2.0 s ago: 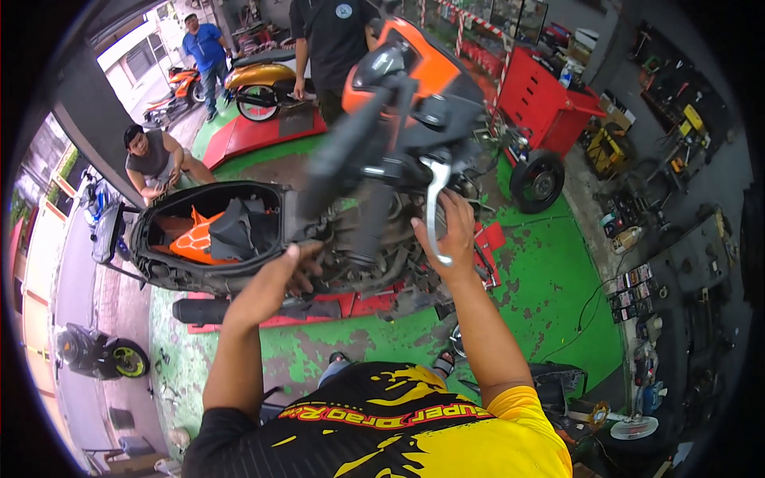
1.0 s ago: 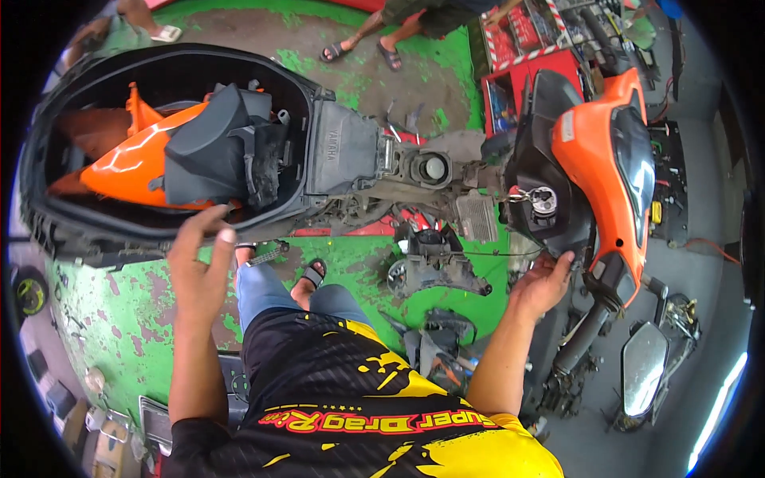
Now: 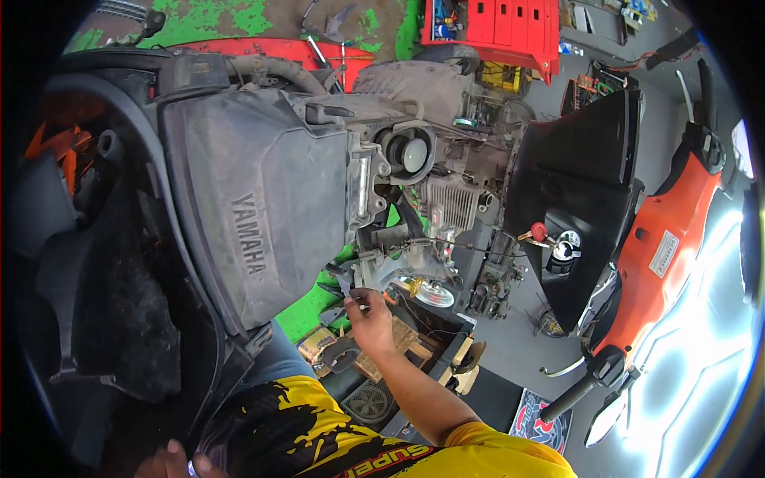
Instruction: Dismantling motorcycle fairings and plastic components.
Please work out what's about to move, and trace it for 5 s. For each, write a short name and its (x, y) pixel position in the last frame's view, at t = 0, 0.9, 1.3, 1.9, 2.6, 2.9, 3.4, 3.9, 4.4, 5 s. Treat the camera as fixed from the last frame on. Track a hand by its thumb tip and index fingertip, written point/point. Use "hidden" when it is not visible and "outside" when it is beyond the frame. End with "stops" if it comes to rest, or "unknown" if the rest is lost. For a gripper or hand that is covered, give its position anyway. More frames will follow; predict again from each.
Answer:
blue T-handle hex wrench: hidden hidden hidden hidden (319, 123) (319, 123) (319, 123) (314, 133) (326, 147) (418, 255)
left hand: (198, 455)/(171, 445) (181, 419)/(154, 405) (129, 393)/(88, 389) unknown
right hand: (349, 301)/(354, 294) (323, 371)/(322, 370) (354, 348)/(351, 348) (335, 335)/(329, 334) (354, 248)/(353, 247) (340, 206)/(338, 199) (311, 131)/(315, 123) (312, 136)/(312, 132) (322, 152)/(323, 143) (419, 258)/(417, 252)

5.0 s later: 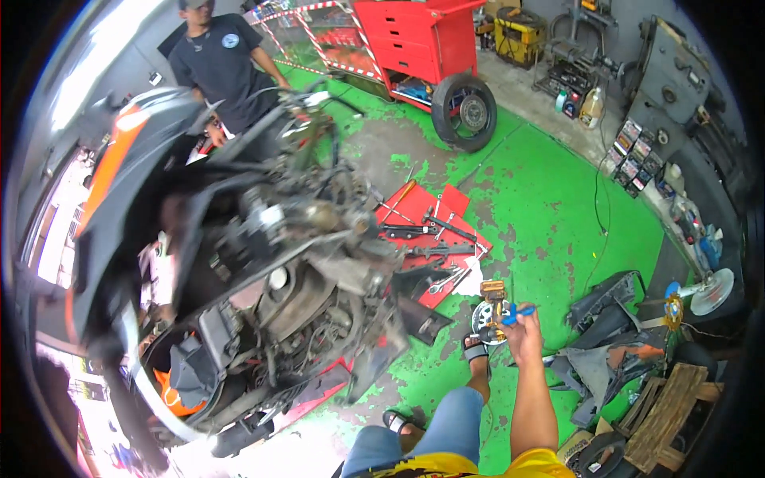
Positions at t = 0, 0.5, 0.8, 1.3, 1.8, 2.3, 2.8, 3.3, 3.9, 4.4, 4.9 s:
blue T-handle hex wrench: (516, 313) (319, 443) (256, 407) (245, 321) (249, 281) (252, 278) (253, 270) (251, 267) (255, 266) (244, 274) (259, 269)
left hand: (319, 444)/(316, 445) (301, 455)/(302, 436) (268, 422)/(278, 416) (228, 331)/(230, 325) (230, 296)/(236, 292) (237, 296)/(240, 287) (234, 290)/(236, 281) (233, 288)/(235, 279) (237, 287)/(239, 278) (225, 274)/(242, 283) (243, 261)/(263, 271)
right hand: (521, 316)/(520, 308) (323, 457)/(321, 433) (259, 415)/(258, 395) (253, 296)/(261, 285) (246, 254)/(250, 250) (239, 252)/(244, 248) (244, 244)/(250, 240) (241, 243)/(247, 239) (242, 242)/(249, 239) (232, 260)/(246, 250) (242, 271)/(250, 266)

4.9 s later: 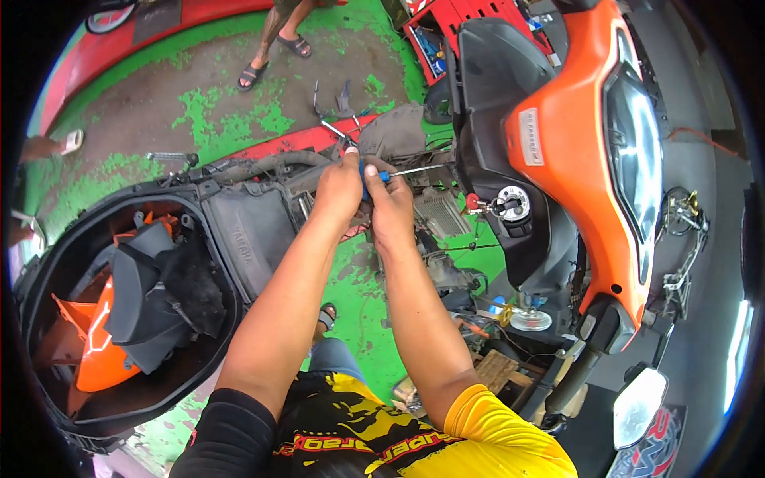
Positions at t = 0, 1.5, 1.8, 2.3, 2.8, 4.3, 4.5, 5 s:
blue T-handle hex wrench: (385, 176) (375, 173) (371, 175) (368, 170) (368, 171) (377, 173) (363, 177) (379, 185)
left hand: (349, 147)/(359, 170) (355, 163)/(358, 174) (347, 180)/(355, 193) (332, 176)/(320, 163) (351, 157)/(353, 168) (354, 182)/(368, 193) (351, 187)/(363, 201) (375, 207)/(368, 165)
right hand: (370, 169)/(367, 164) (408, 170)/(402, 156) (399, 166)/(396, 159) (395, 157)/(391, 157) (389, 165)/(383, 161) (374, 174)/(371, 172) (371, 171)/(374, 176) (380, 161)/(381, 161)

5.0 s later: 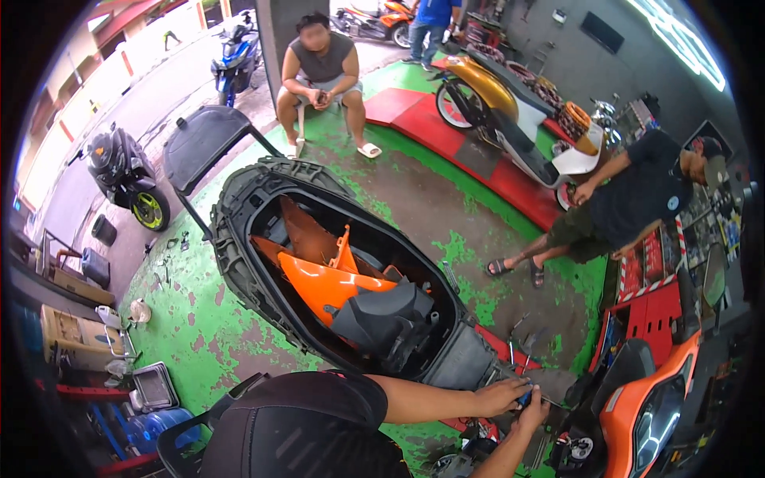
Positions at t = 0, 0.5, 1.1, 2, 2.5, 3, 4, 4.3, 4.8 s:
left hand: (514, 407)/(532, 383) (527, 378)/(526, 386) (510, 399)/(528, 379) (516, 384)/(527, 368) (521, 394)/(527, 379) (522, 372)/(521, 382) (533, 373)/(518, 388) (517, 377)/(510, 389) (512, 392)/(522, 376)

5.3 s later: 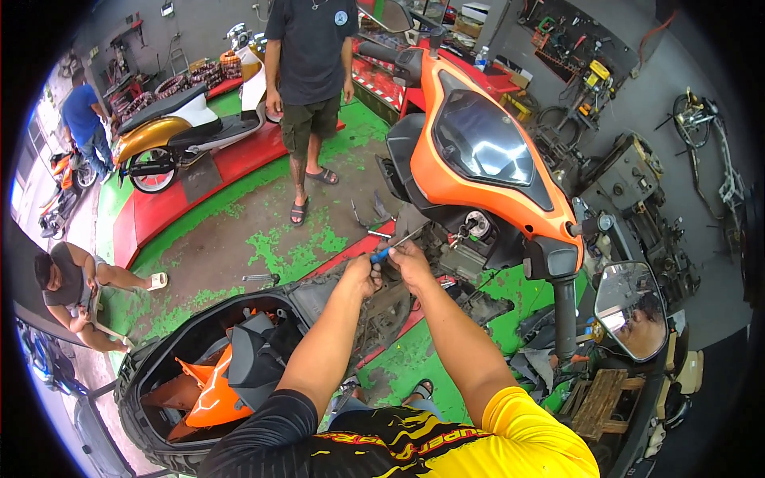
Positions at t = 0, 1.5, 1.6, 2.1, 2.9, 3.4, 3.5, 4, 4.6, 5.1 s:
blue T-handle hex wrench: (382, 255) (376, 249) (376, 250) hidden hidden (393, 257) (386, 258) (396, 252) (388, 265) (390, 285)
left hand: (371, 254)/(379, 258) (417, 240)/(411, 229) (419, 240)/(413, 230) (422, 236)/(419, 232) (429, 225)/(421, 215) (382, 254)/(372, 233) (379, 274)/(368, 249) (377, 237)/(366, 221) (365, 241)/(353, 227) (425, 212)/(398, 175)
right hand: (391, 250)/(390, 243) (398, 245)/(404, 241) (397, 245)/(403, 242) (394, 249)/(395, 243) (405, 243)/(403, 239) (401, 239)/(403, 244) (403, 239)/(405, 242) (418, 232)/(418, 234) (417, 233)/(416, 236) (415, 242)/(413, 245)

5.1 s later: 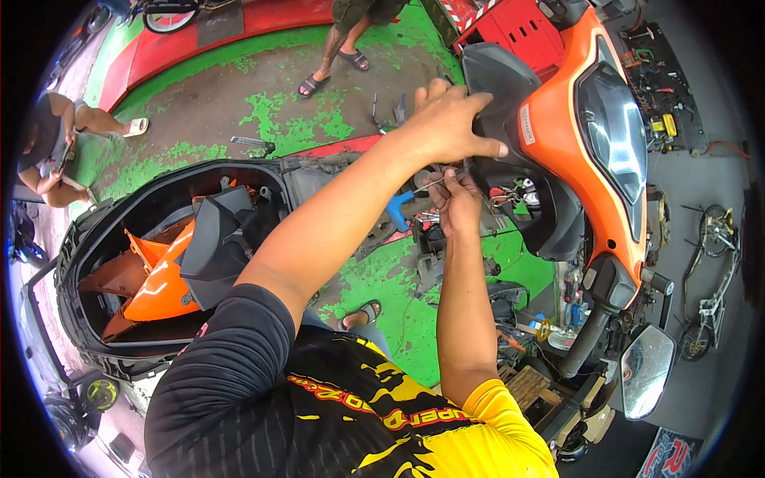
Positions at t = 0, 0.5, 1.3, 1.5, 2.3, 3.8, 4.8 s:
blue T-handle hex wrench: (403, 203) (440, 276) (523, 257) (522, 257) (513, 244) (494, 240) (461, 274)
black plastic inner fairing panel: (508, 149) (504, 151) (511, 159) (511, 158) (511, 151) (485, 149) (469, 179)
bunch of keys with red fob: (506, 195) (506, 195) (506, 195) (506, 195) (508, 188) (277, 223) hidden
left hand: (496, 149)/(482, 93) (470, 104)/(448, 79) (498, 128)/(471, 118) (499, 135)/(476, 127) (514, 189)/(502, 178) (280, 232)/(268, 232) (434, 119)/(412, 120)
right hand: (452, 169)/(447, 171) (466, 249)/(463, 251) (591, 237)/(576, 224) (589, 238)/(578, 225) (583, 240)/(580, 224) (562, 231)/(552, 219) (524, 251)/(518, 244)

